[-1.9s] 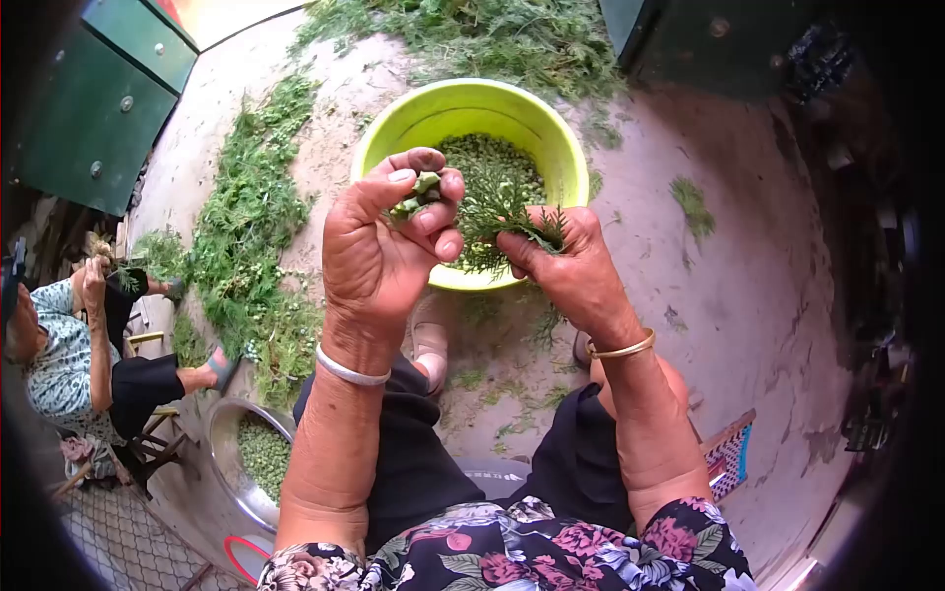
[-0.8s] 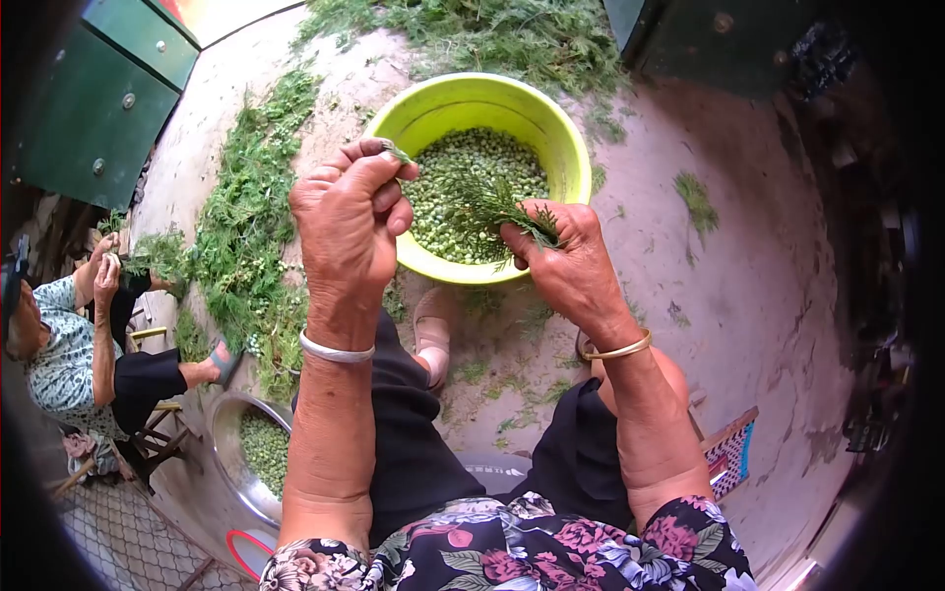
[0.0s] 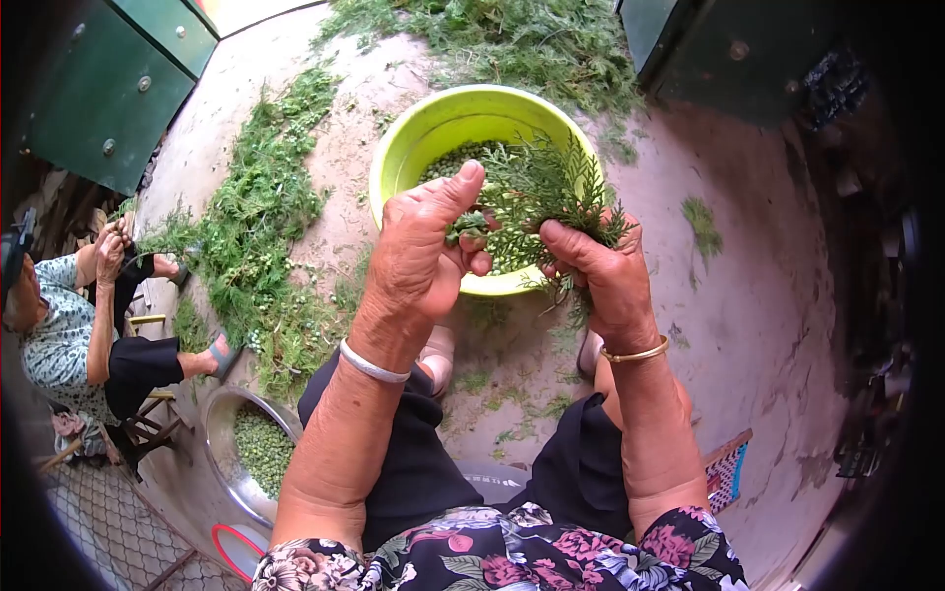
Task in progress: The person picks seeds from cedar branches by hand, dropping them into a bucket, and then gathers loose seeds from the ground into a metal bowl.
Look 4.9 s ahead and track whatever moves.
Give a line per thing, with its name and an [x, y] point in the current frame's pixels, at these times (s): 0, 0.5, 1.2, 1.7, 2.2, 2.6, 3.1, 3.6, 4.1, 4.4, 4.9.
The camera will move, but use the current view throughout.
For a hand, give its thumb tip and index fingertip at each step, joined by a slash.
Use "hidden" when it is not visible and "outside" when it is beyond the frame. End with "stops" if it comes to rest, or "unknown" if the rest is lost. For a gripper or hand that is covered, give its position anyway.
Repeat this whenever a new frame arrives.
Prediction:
green cedar sprig: [564, 207] [561, 215] [551, 215] [617, 201] [596, 221] [589, 219] [597, 207] [621, 201] [619, 201] [611, 205] [638, 225]
handful of green cedar seeds: [470, 225] [480, 207] hidden hidden hidden hidden hidden hidden hidden hidden hidden
left hand: [477, 166]/[484, 180] [511, 206]/[506, 187] [491, 207]/[478, 210] [432, 90]/[431, 94] [533, 154]/[538, 153] [471, 131]/[479, 135] [561, 213]/[557, 224] [483, 160]/[489, 172] [494, 159]/[501, 182] [528, 201]/[525, 219] [470, 150]/[456, 114]
right hand: [545, 228]/[543, 208] [541, 239]/[531, 222] [539, 245]/[531, 231] [612, 207]/[605, 209] [587, 241]/[579, 229] [581, 230]/[577, 216] [590, 217]/[586, 204] [613, 207]/[602, 211] [606, 212]/[602, 205] [603, 212]/[596, 209] [658, 189]/[627, 185]

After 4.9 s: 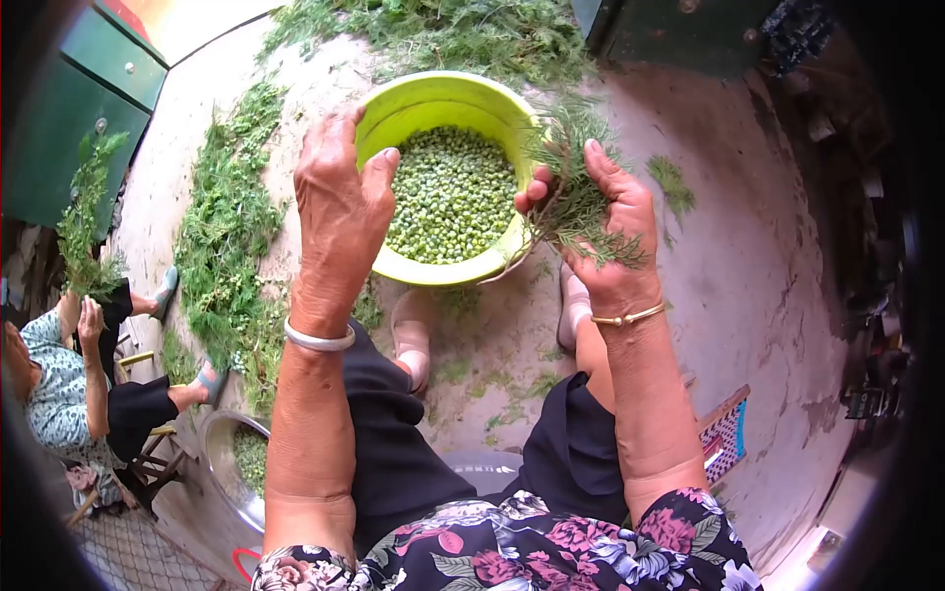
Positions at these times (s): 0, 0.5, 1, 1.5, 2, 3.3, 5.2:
green cedar sprig: [576, 189] [550, 179] [498, 128] [475, 306] hidden hidden hidden
left hand: [378, 142]/[358, 109] [499, 249]/[512, 172] [452, 187]/[456, 182] [451, 289]/[447, 297] [322, 212]/[327, 206] [318, 334]/[319, 332] outside
right hand: [592, 147]/[557, 148] [603, 132]/[546, 125] [618, 131]/[546, 141] [643, 126]/[609, 142] [586, 131]/[567, 150] [437, 192]/[440, 200] [585, 148]/[594, 147]

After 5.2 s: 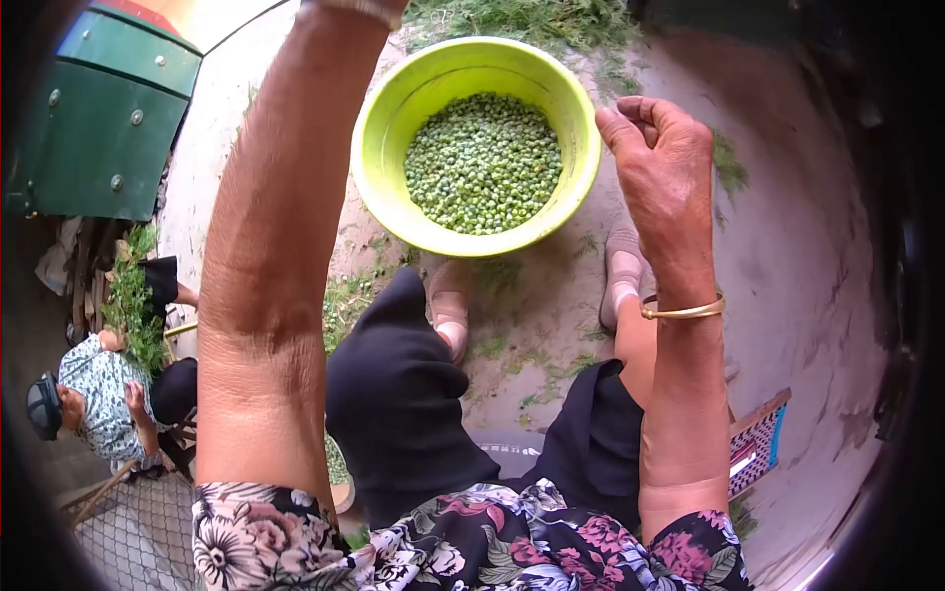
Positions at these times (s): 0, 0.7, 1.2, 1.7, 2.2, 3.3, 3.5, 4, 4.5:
small bunch of cedar sprigs: hidden hidden hidden [376, 399] [354, 399] [379, 236] [429, 185] [479, 192] [493, 181]
left hand: outside [383, 360]/[383, 360] [407, 334]/[398, 319] [378, 361]/[375, 361] [345, 399]/[342, 402] [310, 258]/[329, 241] [408, 209]/[416, 213] [446, 201]/[462, 216] [358, 185]/[363, 174]
right hand: [606, 108]/[621, 108] [469, 194]/[482, 174] [446, 202]/[455, 184] [443, 208]/[455, 190] [436, 215]/[451, 200] [376, 283]/[375, 258] [433, 212]/[413, 220] [468, 202]/[453, 207] [477, 188]/[465, 186]

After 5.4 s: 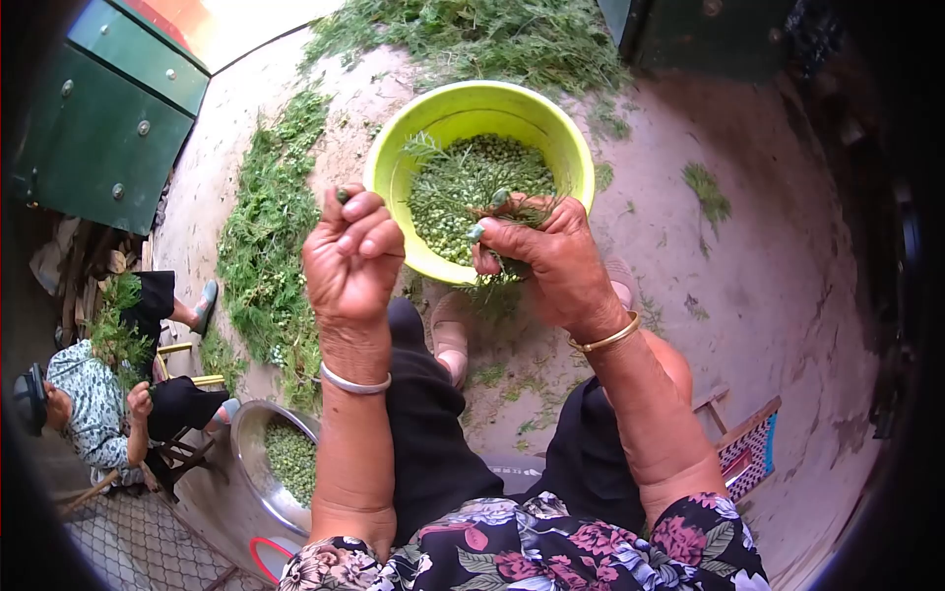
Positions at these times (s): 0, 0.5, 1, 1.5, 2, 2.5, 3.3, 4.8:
small bunch of cedar sprigs: [499, 219] [500, 226] [506, 230] [482, 252] [490, 256] [483, 265] [504, 212] [614, 183]
left hand: [328, 188]/[346, 190] [467, 239]/[456, 223] [399, 224]/[416, 211] [462, 241]/[467, 224] [467, 250]/[465, 239] [453, 241]/[449, 227] [435, 221]/[439, 214] [448, 192]/[441, 165]
right hand: [482, 229]/[471, 227] [479, 228]/[472, 224] [479, 237]/[474, 235] [488, 259]/[486, 253] [495, 255]/[492, 250] [485, 262]/[470, 249] [511, 206]/[481, 203] [611, 175]/[603, 171]

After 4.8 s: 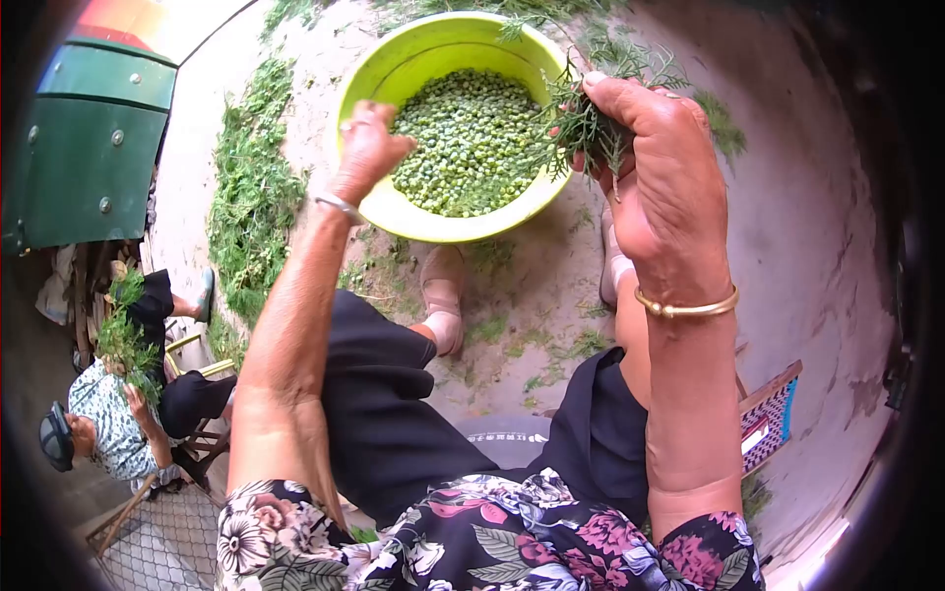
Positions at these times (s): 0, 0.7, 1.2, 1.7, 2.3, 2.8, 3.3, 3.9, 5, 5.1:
small bunch of cedar sprigs: [598, 115] [636, 121] [654, 107] [657, 115] [668, 146] [684, 159] [683, 170] [682, 179] [533, 139] [528, 137]
left hand: [407, 143]/[396, 114] [459, 209]/[461, 193] [623, 138]/[641, 113] [493, 162]/[493, 158] [500, 195]/[504, 195] [469, 140]/[471, 138] [490, 138]/[491, 142] [507, 153]/[512, 150] [496, 119]/[504, 108] [487, 131]/[498, 115]
right hand: [587, 104]/[574, 100] [647, 103]/[636, 108] [637, 83]/[639, 99] [683, 97]/[672, 98] [694, 127]/[671, 126] [712, 143]/[687, 137] [713, 156]/[683, 148] [711, 156]/[688, 150] [527, 97]/[509, 99] [512, 101]/[505, 100]

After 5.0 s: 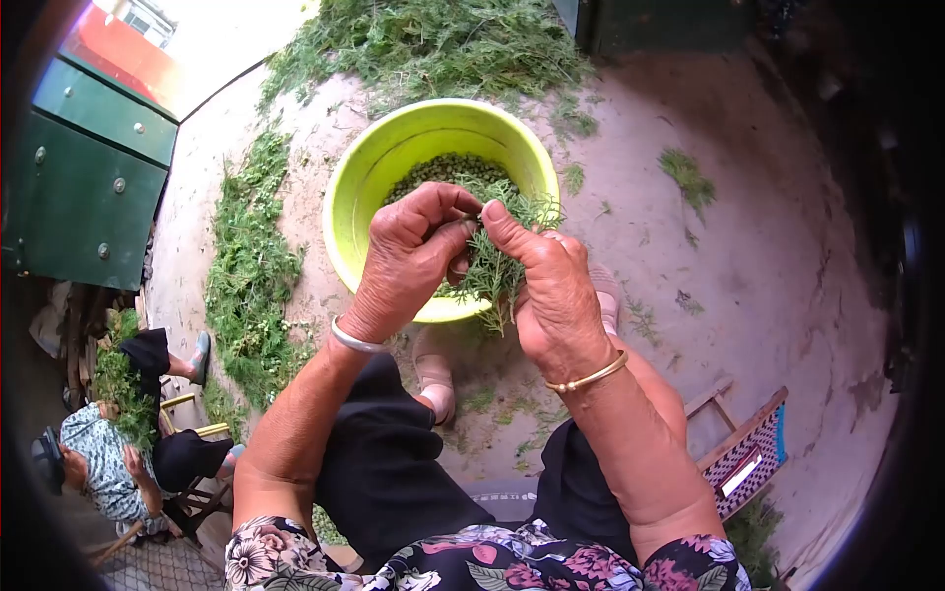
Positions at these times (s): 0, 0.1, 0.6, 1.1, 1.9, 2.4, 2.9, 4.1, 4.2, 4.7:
small bunch of cedar sprigs: [502, 244] [498, 243] [482, 240] [474, 242] [476, 247] [484, 253] [493, 248] [518, 251] [518, 244] [557, 219]
left hand: [472, 226]/[479, 216] [466, 237]/[474, 223] [437, 222]/[438, 212] [449, 228]/[453, 226] [430, 220]/[429, 209] [457, 241]/[460, 227] [435, 214]/[446, 208] [509, 264]/[498, 217] [526, 283]/[508, 246] [544, 247]/[540, 250]
right hand: [495, 211]/[482, 210] [484, 216]/[479, 212] [479, 226]/[468, 222] [470, 229]/[453, 225] [475, 228]/[458, 227] [484, 235]/[467, 232] [481, 240]/[467, 225] [519, 237]/[509, 231] [516, 254]/[511, 249] [572, 249]/[563, 268]

